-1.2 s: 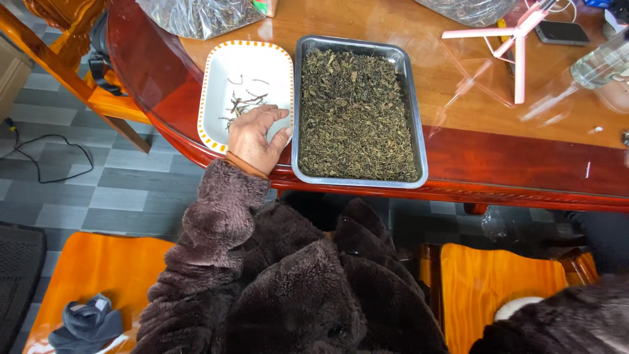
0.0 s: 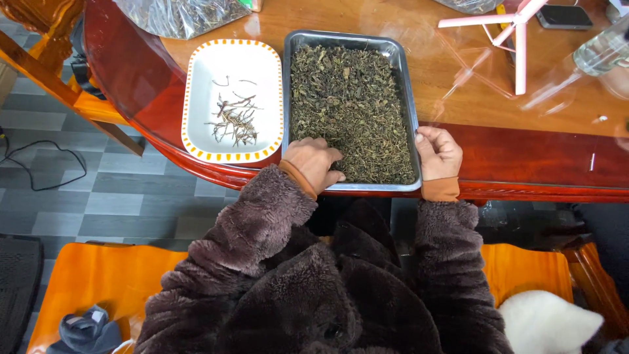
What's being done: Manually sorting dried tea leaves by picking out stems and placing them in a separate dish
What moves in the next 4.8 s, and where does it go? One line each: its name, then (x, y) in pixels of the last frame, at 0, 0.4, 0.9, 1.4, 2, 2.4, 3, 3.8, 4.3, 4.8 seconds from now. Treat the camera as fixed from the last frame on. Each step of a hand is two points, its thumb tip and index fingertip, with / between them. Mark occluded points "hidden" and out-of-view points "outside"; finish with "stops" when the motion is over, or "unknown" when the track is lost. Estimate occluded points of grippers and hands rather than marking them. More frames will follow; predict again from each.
left hand: (343, 177)/(339, 158) (335, 166)/(333, 159) (337, 167)/(334, 160) (336, 161)/(332, 156) (332, 147)/(332, 146) (331, 141)/(333, 142) (338, 143)/(336, 142) (333, 144)/(329, 147) stops
right hand: (418, 135)/(418, 129) (417, 136)/(417, 131) (417, 137)/(418, 131) (416, 138)/(416, 132) (418, 139)/(416, 134) (421, 139)/(420, 136) (405, 160)/(403, 164) (403, 149)/(385, 140) (375, 143)/(371, 136) (359, 144)/(355, 141)

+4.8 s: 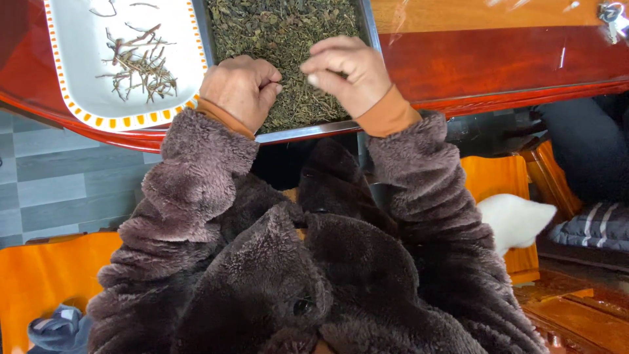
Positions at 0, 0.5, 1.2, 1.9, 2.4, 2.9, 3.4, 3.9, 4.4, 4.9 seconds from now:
small dried tea stem: hidden hidden hidden hidden hidden hidden (345, 61) (346, 59) (299, 60) (282, 62)
left hand: (278, 83)/(277, 82) (298, 102)/(287, 97) (291, 90)/(284, 87) (270, 65)/(273, 32) (315, 92)/(295, 92) (294, 82)/(292, 79) (293, 61)/(295, 65) (286, 55)/(290, 62) (298, 64)/(293, 77) (276, 57)/(283, 60)
right hand: (310, 75)/(304, 71) (345, 59)/(336, 66) (337, 60)/(341, 77) (341, 67)/(335, 59) (340, 56)/(332, 68) (339, 110)/(342, 107) (347, 59)/(347, 64) (351, 65)/(343, 53) (299, 62)/(301, 58) (328, 49)/(326, 52)

